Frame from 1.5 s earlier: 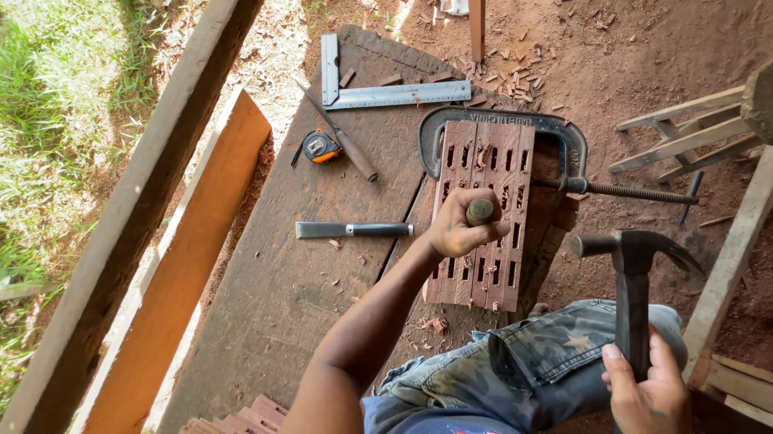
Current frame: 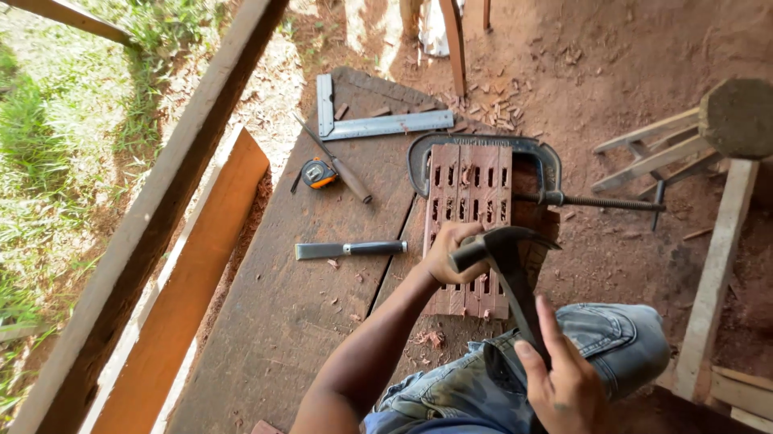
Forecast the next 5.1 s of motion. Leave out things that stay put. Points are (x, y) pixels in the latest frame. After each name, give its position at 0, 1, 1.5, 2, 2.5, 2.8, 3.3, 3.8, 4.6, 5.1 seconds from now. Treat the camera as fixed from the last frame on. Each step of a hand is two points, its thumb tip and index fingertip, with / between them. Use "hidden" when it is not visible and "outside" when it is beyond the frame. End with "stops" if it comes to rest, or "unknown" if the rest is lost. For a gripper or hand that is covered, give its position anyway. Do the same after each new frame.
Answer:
dark claw hammer: (519, 299) (618, 302) (604, 299) (596, 302) (599, 302) (599, 305) (590, 291) (517, 290) (535, 294) (617, 284)
narrow chisel with brown wooden handle: hidden (479, 233) (476, 230) (459, 234) (424, 233) (423, 237) (438, 246) (444, 240) (457, 210) (465, 193)
left hand: (494, 260)/(474, 254) (504, 221)/(484, 235) (507, 220)/(488, 233) (492, 216)/(473, 231) (435, 226)/(431, 231) (435, 230)/(431, 236) (472, 247)/(457, 250) (473, 239)/(460, 244) (486, 266)/(495, 236) (491, 184)/(478, 191)
right hand: (524, 348)/(544, 301) (603, 329)/(638, 298) (590, 337)/(624, 303) (584, 341)/(616, 307) (588, 344)/(619, 310) (588, 344)/(619, 311) (585, 337)/(615, 297) (530, 335)/(545, 283) (531, 339)/(556, 293) (605, 315)/(635, 280)

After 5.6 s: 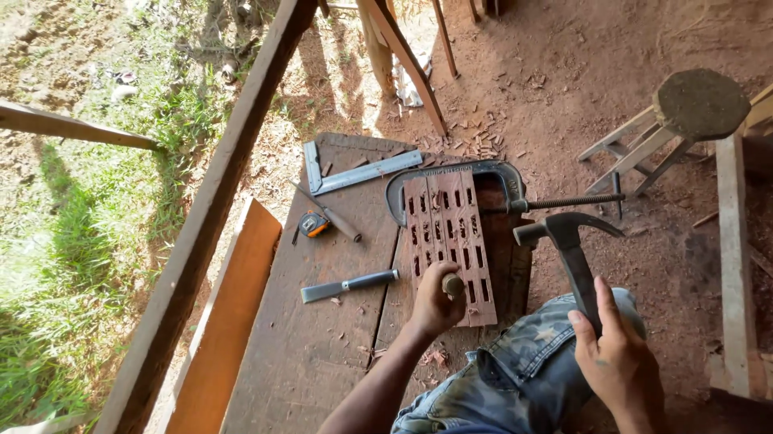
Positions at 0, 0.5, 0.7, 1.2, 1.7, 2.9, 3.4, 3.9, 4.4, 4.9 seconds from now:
dark claw hammer: (582, 285) (578, 286) (578, 286) (579, 289) (579, 291) (581, 296) (582, 298) (588, 310) (594, 318) (594, 321)
narrow chisel with brown wooden handle: (451, 280) (400, 234) (411, 219) (431, 241) (426, 246) (437, 197) (434, 208) (440, 289) (449, 292) (444, 286)
left hand: (460, 284)/(457, 269) (424, 223)/(403, 223) (434, 207)/(421, 212) (456, 240)/(443, 250) (452, 241)/(439, 252) (455, 170)/(452, 184) (454, 186)/(445, 198) (466, 294)/(457, 293) (474, 296)/(466, 292) (466, 288)/(459, 285)
right hand: (576, 318)/(600, 280) (575, 321)/(598, 287) (575, 324)/(598, 288) (576, 324)/(599, 290) (575, 326)/(598, 289) (579, 329)/(602, 293) (581, 334)/(602, 294) (589, 345)/(609, 310) (595, 358)/(618, 321) (597, 359)/(618, 323)

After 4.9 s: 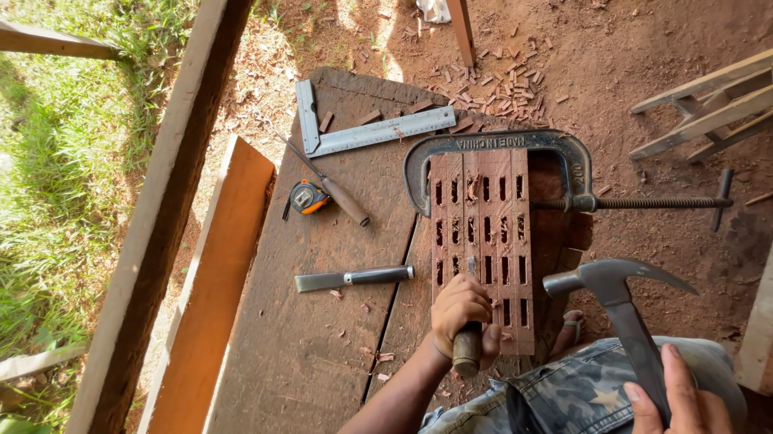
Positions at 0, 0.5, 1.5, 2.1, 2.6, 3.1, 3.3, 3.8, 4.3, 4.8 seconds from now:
dark claw hammer: (638, 346) (648, 344) (519, 353) (515, 334) (518, 331) (704, 337) (703, 339) (683, 332) stops
narrow chisel with brown wooden handle: (469, 319) (482, 362) hidden hidden hidden outside outside (483, 341) outside outside
left hand: (498, 325)/(488, 319) (503, 304)/(495, 302) (503, 301)/(515, 260) (488, 281)/(498, 257) (487, 275)/(484, 261) (511, 292)/(496, 309) (519, 380)/(496, 389) (471, 200)/(473, 203) (447, 239)/(440, 246) (435, 242)/(430, 248)
right hand: (637, 390)/(669, 355) (636, 395)/(677, 361) (528, 401)/(539, 358) (520, 382)/(536, 332) (526, 382)/(543, 328) (692, 381)/(729, 337) (689, 384)/(729, 340) (667, 376)/(707, 336) stops

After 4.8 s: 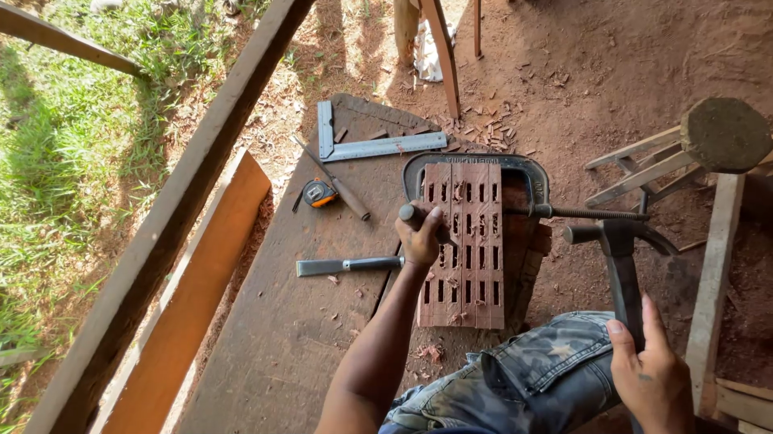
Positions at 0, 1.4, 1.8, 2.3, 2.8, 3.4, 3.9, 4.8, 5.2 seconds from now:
dark claw hammer: (626, 293) (494, 294) (610, 303) (599, 302) (585, 301) stops
narrow chisel with brown wooden handle: (426, 225) hidden (464, 205) (443, 191) (385, 297) (355, 298) stops
wide chisel with black handle: (349, 264) (349, 264) (349, 264) (349, 264) (349, 264) (341, 263) (411, 223) (415, 230) (415, 235)
left hand: (437, 211)/(431, 217) (476, 257)/(474, 252) (477, 205)/(465, 207) (447, 194)/(437, 173) (378, 303)/(391, 284) (367, 264)/(364, 250) (433, 200)/(419, 177) (456, 222)/(443, 227) (458, 229)/(444, 231)
right hand: (617, 328)/(648, 300) (502, 338)/(517, 292) (598, 337)/(631, 305) (588, 335)/(620, 305) (577, 335)/(608, 308) stops

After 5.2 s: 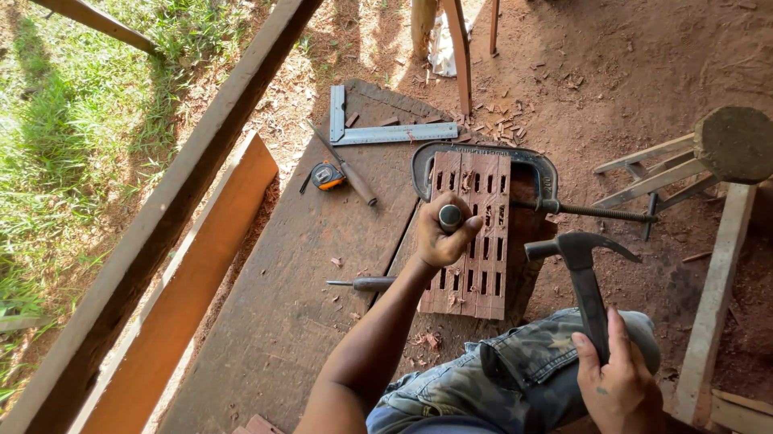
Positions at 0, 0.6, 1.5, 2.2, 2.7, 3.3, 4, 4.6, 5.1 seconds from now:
dark claw hammer: (591, 304) (589, 304) (594, 307) (596, 305) (522, 267) (510, 270) (609, 310) (606, 309) (650, 262)
wide chisel with black handle: (451, 221) (450, 231) (450, 201) (450, 212) hidden hidden (448, 199) (450, 199) (452, 217)
left hand: (479, 224)/(465, 224) (476, 233)/(465, 234) (481, 198)/(468, 204) (485, 213)/(470, 218) (487, 224)/(477, 225) (494, 220)/(489, 220) (478, 196)/(470, 203) (482, 201)/(471, 205) (484, 222)/(470, 226)
right hand: (581, 336)/(616, 310) (581, 337)/(615, 311) (585, 339)/(620, 313) (585, 342)/(620, 310) (535, 313)/(551, 265) (511, 314)/(532, 263) (598, 345)/(627, 316) (595, 343)/(628, 316) (611, 323)/(653, 277)

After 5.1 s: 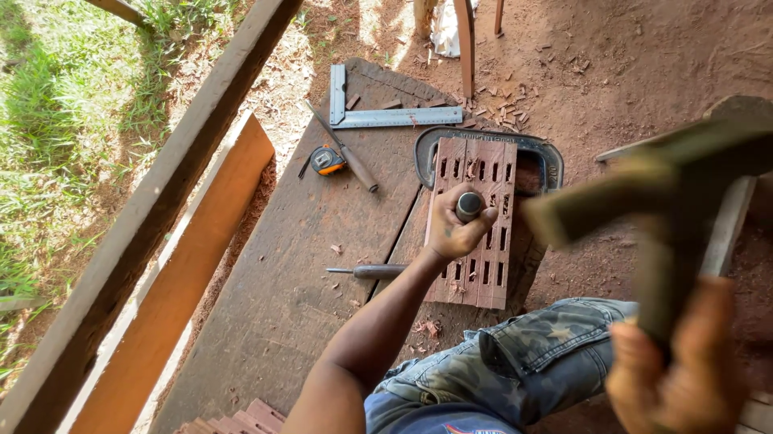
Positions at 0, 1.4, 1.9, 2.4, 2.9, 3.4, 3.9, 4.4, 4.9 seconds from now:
dark claw hammer: (670, 259) (589, 307) (591, 308) (525, 269) (596, 298) (598, 300) (525, 264) (606, 292) (603, 291)
wide chisel with black handle: (469, 209) (446, 214) (483, 215) (470, 224) (449, 218) (474, 207) (473, 212) (480, 175) (506, 190)
left hand: (494, 213)/(478, 216) (476, 214)/(464, 216) (508, 213)/(490, 215) (508, 220)/(501, 222) (480, 217)/(469, 219) (503, 206)/(485, 214) (509, 210)/(503, 202) (506, 179)/(496, 149) (537, 202)/(518, 201)
right hand: (627, 319)/(673, 275) (578, 339)/(606, 305) (576, 347)/(614, 308) (530, 313)/(555, 265) (583, 330)/(606, 292) (583, 342)/(617, 304) (540, 306)/(554, 262) (596, 326)/(620, 289) (590, 326)/(622, 292)

